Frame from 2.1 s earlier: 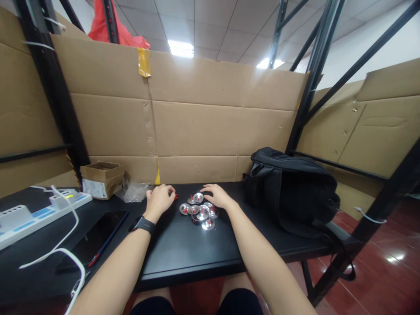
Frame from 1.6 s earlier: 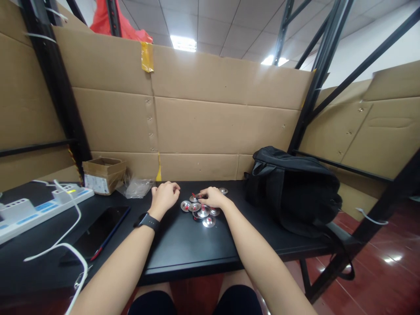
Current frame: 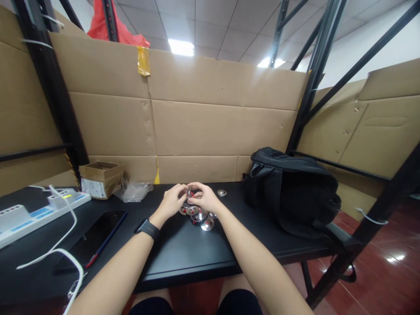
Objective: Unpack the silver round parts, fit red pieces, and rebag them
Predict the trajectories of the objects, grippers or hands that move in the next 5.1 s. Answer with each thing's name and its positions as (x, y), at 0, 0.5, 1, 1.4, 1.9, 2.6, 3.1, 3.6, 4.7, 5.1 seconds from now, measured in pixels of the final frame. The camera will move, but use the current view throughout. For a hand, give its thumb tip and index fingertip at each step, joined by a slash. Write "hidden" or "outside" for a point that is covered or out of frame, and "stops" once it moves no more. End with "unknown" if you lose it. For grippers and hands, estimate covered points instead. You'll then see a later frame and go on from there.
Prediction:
silver round disc: (190, 192) (192, 190) (221, 190) (221, 192) (221, 193) (221, 193) hidden hidden hidden hidden
silver round disc: (191, 201) (191, 201) (191, 201) (191, 201) (192, 198) (192, 193) (199, 187) (220, 193) (222, 193) hidden
silver round disc: (184, 209) (184, 209) (184, 209) (184, 209) (184, 209) (184, 209) (184, 209) (184, 209) (193, 192) (208, 185)
small red piece: (190, 194) (182, 195) (175, 196) hidden hidden hidden hidden hidden hidden hidden
left hand: (187, 194)/(190, 193) (186, 190)/(187, 193) (172, 196)/(172, 197) (174, 194)/(176, 194) (174, 196)/(178, 195) (190, 193)/(190, 194) (180, 194)/(180, 197) (182, 200)/(182, 200) (191, 193)/(191, 195) (177, 188)/(176, 189)
right hand: (190, 201)/(188, 186) (191, 199)/(190, 186) (220, 194)/(221, 187) (218, 193)/(219, 189) (193, 196)/(193, 197) (190, 193)/(191, 192) (196, 191)/(198, 185) (219, 196)/(219, 192) (192, 203)/(192, 190) (201, 188)/(205, 184)

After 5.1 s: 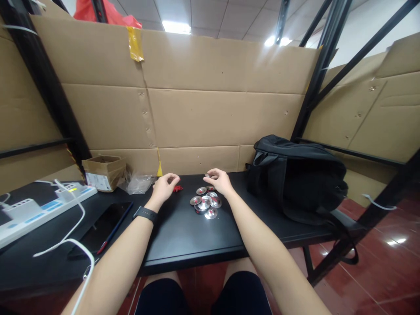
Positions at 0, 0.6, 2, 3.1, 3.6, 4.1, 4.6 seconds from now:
silver round disc: (211, 176) (223, 183) hidden hidden hidden hidden hidden
silver round disc: (196, 200) (196, 200) (211, 175) hidden hidden hidden hidden
silver round disc: (204, 203) (204, 203) (204, 203) (204, 203) (203, 201) (199, 193) (200, 183)
left hand: (180, 179)/(179, 181) (190, 194)/(191, 193) (184, 179)/(183, 182) (203, 200)/(202, 198) (205, 198)/(204, 199) (199, 185)/(198, 188) (194, 185)/(197, 183)
right hand: (204, 179)/(207, 174) (221, 184)/(222, 181) (203, 181)/(208, 171) (211, 186)/(209, 181) (210, 200)/(203, 196) (201, 200)/(200, 194) (197, 190)/(194, 181)

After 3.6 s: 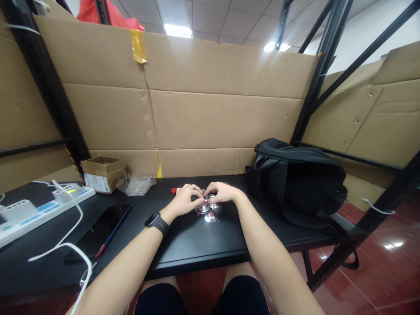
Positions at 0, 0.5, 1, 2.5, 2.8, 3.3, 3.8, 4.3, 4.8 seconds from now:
silver round disc: (203, 204) (200, 195) (200, 185) (224, 184) (224, 184) (225, 185) (225, 185) hidden hidden
silver round disc: (202, 193) (202, 193) (202, 193) (202, 193) (200, 195) (197, 186) (199, 183) (224, 184) hidden
small red piece: hidden hidden hidden hidden hidden (196, 187) (193, 182) (178, 190) hidden
left hand: (205, 200)/(204, 201) (199, 187)/(199, 190) (195, 187)/(197, 185) (199, 194)/(204, 196) (198, 194)/(197, 198) (193, 188)/(195, 187) (189, 182)/(190, 183) (177, 188)/(177, 191) (178, 186)/(180, 186)
right hand: (211, 203)/(204, 198) (201, 203)/(200, 196) (198, 192)/(195, 183) (223, 188)/(223, 181) (218, 185)/(217, 179) (194, 196)/(192, 181) (196, 191)/(195, 178) (223, 186)/(223, 182) (217, 193)/(211, 189)

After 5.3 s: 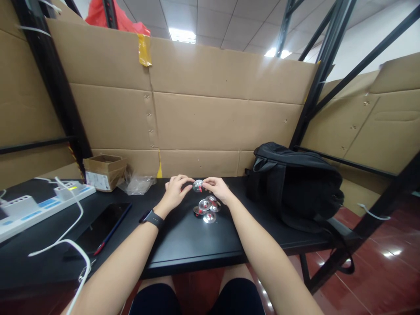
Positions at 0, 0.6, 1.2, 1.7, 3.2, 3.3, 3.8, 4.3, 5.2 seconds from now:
silver round disc: (198, 186) (196, 185) (198, 184) (221, 187) hidden hidden hidden hidden hidden
silver round disc: (204, 205) (204, 205) (204, 205) (204, 205) (200, 186) (201, 186) (218, 181) (223, 186) hidden
silver round disc: (198, 211) (198, 211) (198, 211) (198, 211) (198, 211) (198, 211) (198, 211) (198, 211) (195, 193)
small red piece: (200, 189) (197, 186) (197, 185) (183, 191) hidden hidden hidden hidden hidden
small red piece: hidden hidden hidden hidden (199, 187) (201, 187) (183, 190) hidden hidden
left hand: (191, 185)/(194, 182) (192, 185)/(194, 184) (192, 185)/(193, 184) (182, 190)/(182, 189) (196, 186)/(197, 188) (197, 187)/(198, 189) (183, 185)/(183, 186) (192, 194)/(193, 195) (194, 191)/(195, 192)
right hand: (202, 184)/(202, 184) (197, 189)/(196, 177) (198, 189)/(195, 179) (218, 189)/(220, 185) (201, 195)/(196, 183) (202, 195)/(198, 183) (212, 186)/(215, 179) (220, 188)/(222, 185) (212, 188)/(210, 181)

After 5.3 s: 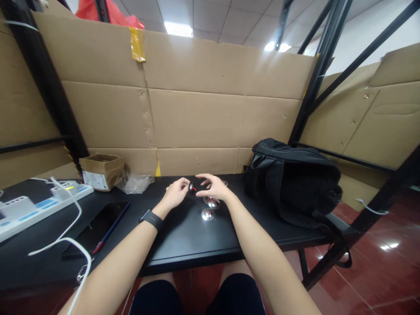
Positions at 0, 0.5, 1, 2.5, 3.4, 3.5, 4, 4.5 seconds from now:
silver round disc: (191, 187) (198, 181) (223, 184) (222, 184) hidden hidden hidden hidden
silver round disc: (209, 199) (209, 199) (209, 199) (195, 183) (217, 177) (221, 180) stops
small red piece: (194, 190) (188, 183) (179, 187) hidden hidden hidden hidden hidden
left hand: (189, 186)/(191, 185) (184, 180)/(185, 181) (176, 187)/(178, 187) (193, 185)/(195, 186) (178, 184)/(179, 184) (177, 186)/(178, 186) (178, 185)/(179, 185) (186, 188)/(188, 189)
right hand: (198, 194)/(196, 176) (192, 188)/(193, 177) (220, 184)/(223, 181) (195, 187)/(199, 183) (214, 182)/(214, 176) (220, 182)/(219, 176) (221, 183)/(221, 180) (206, 200)/(207, 197)

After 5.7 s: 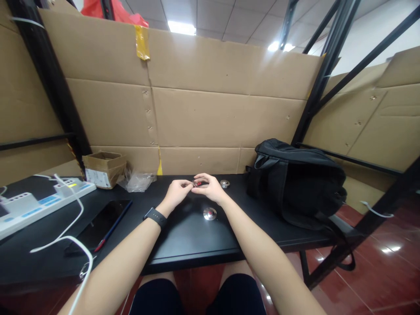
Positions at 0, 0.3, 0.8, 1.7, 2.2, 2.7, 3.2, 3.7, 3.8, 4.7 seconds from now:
silver round disc: (198, 182) (200, 181) (224, 183) (225, 183) (225, 183) (225, 183) (225, 183) (225, 183) (225, 183) hidden
silver round disc: (209, 214) (209, 214) (209, 214) (199, 196) (197, 184) (198, 187) (199, 189) (197, 182) (197, 182) (224, 182)
small red piece: hidden hidden (210, 213) (201, 193) (201, 184) (200, 187) hidden hidden hidden (182, 188)
left hand: (192, 186)/(194, 187) (187, 185)/(189, 187) (187, 187)/(185, 189) (199, 193)/(198, 193) (194, 188)/(194, 185) (194, 187)/(195, 189) (196, 186)/(195, 189) (195, 181)/(195, 182) (195, 181)/(195, 181) (189, 196)/(186, 186)
right hand: (193, 191)/(195, 178) (195, 188)/(197, 177) (221, 186)/(223, 181) (201, 205)/(196, 194) (198, 191)/(198, 184) (197, 194)/(197, 190) (205, 190)/(205, 176) (198, 186)/(195, 178) (198, 183)/(196, 175) (221, 187)/(222, 181)

